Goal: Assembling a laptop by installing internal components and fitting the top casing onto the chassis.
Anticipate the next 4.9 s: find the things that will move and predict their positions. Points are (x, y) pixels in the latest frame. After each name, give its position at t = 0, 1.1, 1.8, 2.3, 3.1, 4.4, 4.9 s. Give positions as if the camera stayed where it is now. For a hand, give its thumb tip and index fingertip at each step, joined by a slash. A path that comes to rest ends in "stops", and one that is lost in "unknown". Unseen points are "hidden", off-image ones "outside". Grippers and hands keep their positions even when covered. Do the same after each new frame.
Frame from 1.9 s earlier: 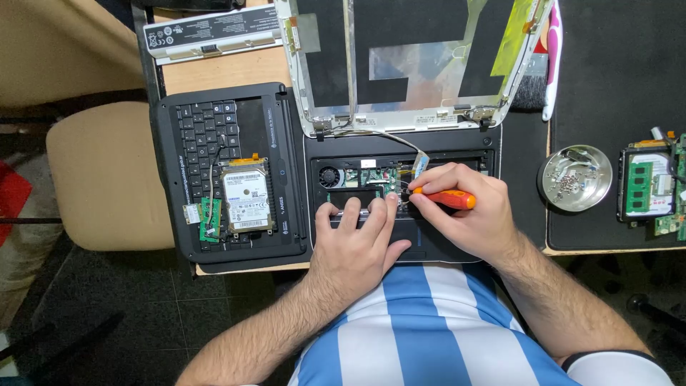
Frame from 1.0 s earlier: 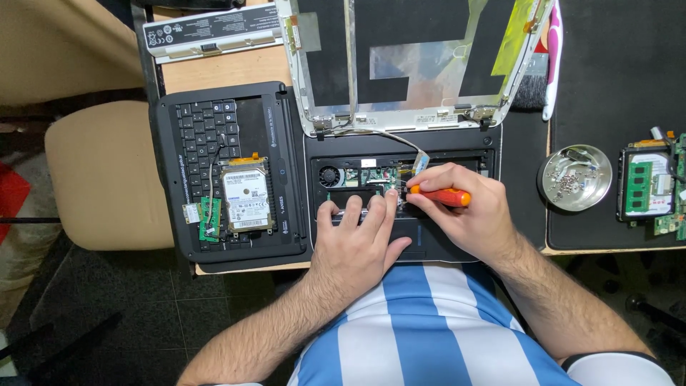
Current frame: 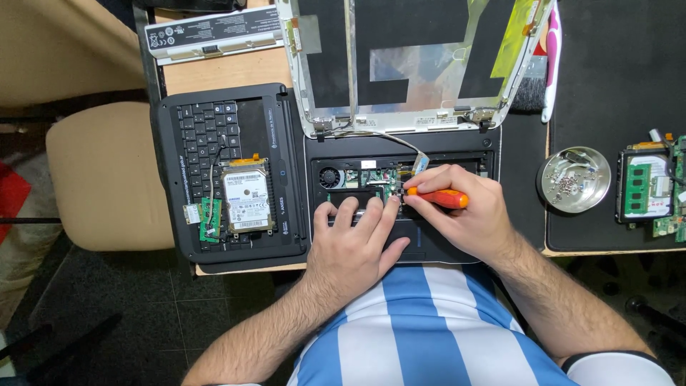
orange-handled screwdriver: (436, 196) (443, 194) (443, 198) (437, 198) (452, 201) (505, 207) (505, 207)
left hand: (403, 240)/(395, 201) (404, 239)/(393, 201) (406, 236)/(387, 189) (375, 198)/(375, 162) (379, 181)/(393, 166) (244, 244)/(244, 246) (198, 225)/(185, 202)
right hand: (411, 200)/(417, 189) (418, 196)/(426, 190) (419, 199)/(429, 193) (414, 198)/(421, 188) (423, 199)/(441, 193) (482, 204)/(479, 204) (400, 238)/(400, 238)

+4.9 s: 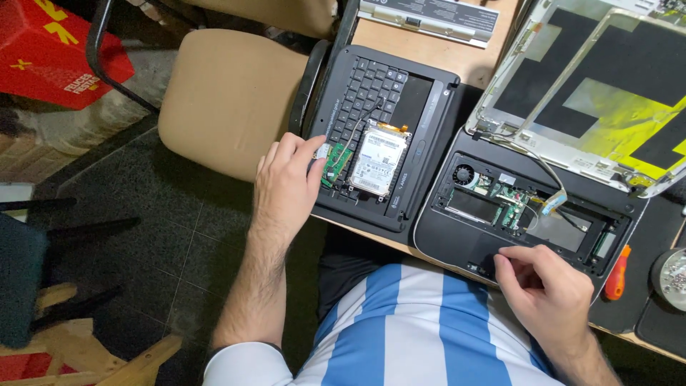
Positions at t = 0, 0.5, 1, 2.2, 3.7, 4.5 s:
small white-labelled wireless card: (322, 151) (327, 161) (485, 271) (502, 284) (503, 274) (396, 152)
left hand: (321, 163)/(322, 138) (330, 165)/(329, 145) (487, 273)/(483, 267) (501, 292)/(508, 274) (516, 281)/(525, 264) (391, 163)/(396, 143)
right hand: (502, 256)/(503, 257) (496, 257)/(497, 258) (480, 285)/(492, 266) (506, 289)/(503, 296) (504, 280)/(499, 290) (609, 282)/(622, 265)

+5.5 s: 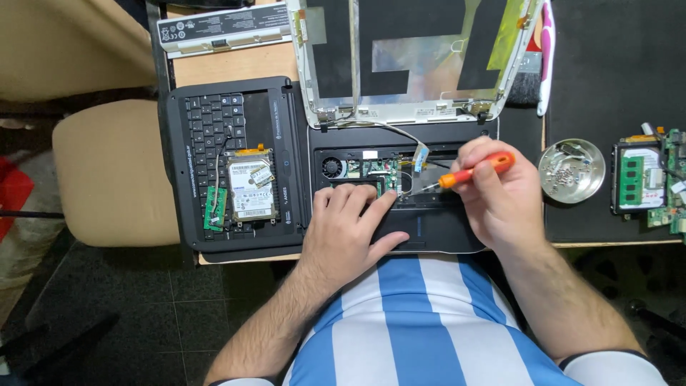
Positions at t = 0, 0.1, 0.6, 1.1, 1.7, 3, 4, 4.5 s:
orange-handled screwdriver: (467, 175) (456, 172) (436, 176) (437, 177) (437, 176) (533, 227) (529, 254) (537, 248)
left hand: (404, 234)/(392, 195) (407, 236)/(396, 193) (407, 235)/(398, 193) (408, 234)/(397, 192) (407, 233)/(397, 192) (393, 255)/(379, 214) (383, 233)/(382, 198) (383, 234)/(382, 198)
right hand: (476, 157)/(471, 161) (472, 157)/(458, 162) (417, 181)/(429, 172) (416, 182)/(429, 169) (415, 183)/(428, 169) (504, 225)/(511, 220) (487, 241)/(498, 241) (491, 236)/(505, 236)

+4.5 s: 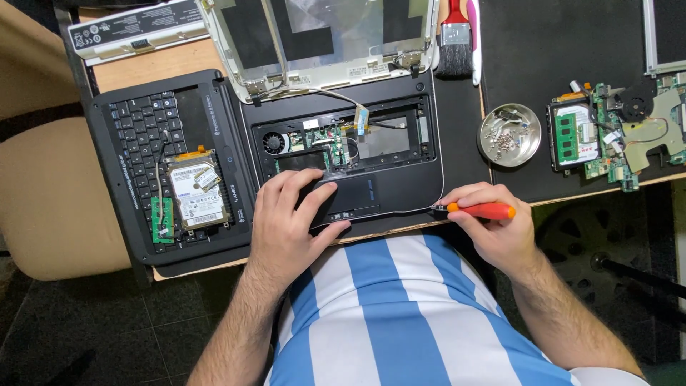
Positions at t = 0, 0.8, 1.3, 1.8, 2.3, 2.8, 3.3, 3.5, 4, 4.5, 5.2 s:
orange-handled screwdriver: (478, 210) (477, 212) (478, 218) (457, 237) (450, 251) (467, 237) (333, 235) (336, 241) (332, 258) (323, 256) (331, 261)
left hand: (341, 220)/(333, 185) (340, 223)/(334, 186) (338, 223)/(334, 187) (337, 224)/(334, 186) (336, 224)/(333, 187) (330, 228)/(313, 187) (296, 230)/(263, 203) stops
right hand: (443, 207)/(455, 205) (448, 212)/(451, 209) (444, 217)/(449, 214) (427, 228)/(426, 222) (440, 239)/(427, 242) (437, 240)/(435, 238) (317, 238)/(314, 233) (320, 245)/(312, 238) (318, 262)/(311, 249) (307, 258)/(304, 247) (309, 259)/(307, 254)

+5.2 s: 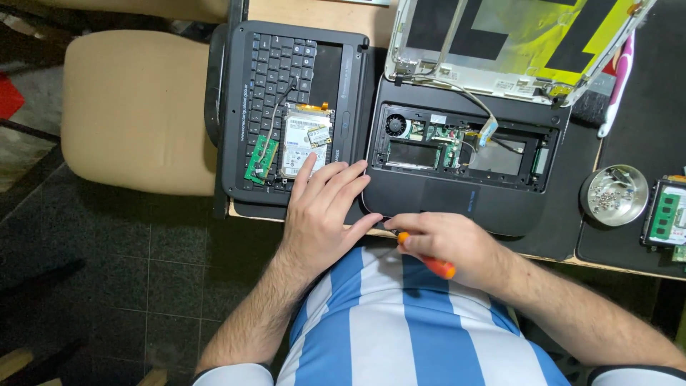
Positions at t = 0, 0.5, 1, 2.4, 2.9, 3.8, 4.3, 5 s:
orange-handled screwdriver: (422, 253) (388, 110) (382, 115) (659, 175) (608, 178) (595, 183) (603, 166) (650, 106)
left hand: (382, 212)/(368, 177) (388, 215)/(366, 178) (390, 218)/(362, 171) (404, 220)/(381, 169) (461, 225)/(494, 184) (463, 224)/(486, 192) (465, 226)/(482, 198) (467, 234)/(457, 199)
right hand: (396, 244)/(402, 238) (372, 130)/(375, 104) (374, 133)/(378, 113) (613, 169)/(651, 165) (580, 170)/(614, 167) (560, 177)/(596, 174) (573, 171)/(597, 161) (637, 121)/outside

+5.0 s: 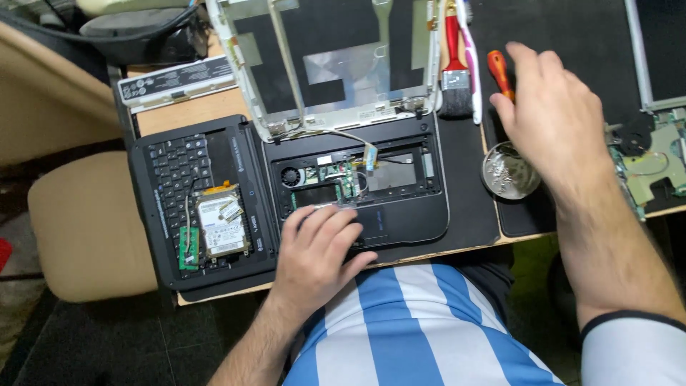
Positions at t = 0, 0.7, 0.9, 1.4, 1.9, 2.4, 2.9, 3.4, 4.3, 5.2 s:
black laptop top casing with touchpad: (358, 186) (362, 190) (361, 190) (362, 192) (367, 201) (385, 218) (432, 227) (577, 39) hidden hidden
short grey cable with black ends: (188, 221) (188, 221) (188, 221) (188, 221) (188, 221) (188, 221) (188, 221) (188, 221) (188, 221) (176, 280)
left hand: (378, 255)/(359, 227) (325, 254)/(281, 226) (327, 259)/(281, 231) (327, 263)/(281, 235) (316, 275)/(278, 242) (313, 283)/(285, 251) (317, 276)/(311, 255) (351, 259)/(347, 259) (210, 258)/(214, 272) (192, 255)/(195, 257)
right hand: (495, 101)/(514, 47) (394, 245)/(387, 194) (394, 250)/(387, 194) (397, 251)/(390, 199) (402, 263)/(393, 208) (414, 286)/(403, 226) (463, 302)/(455, 232) (543, 111)/(588, 62) (426, 236)/(421, 211) (365, 264)/(359, 243)

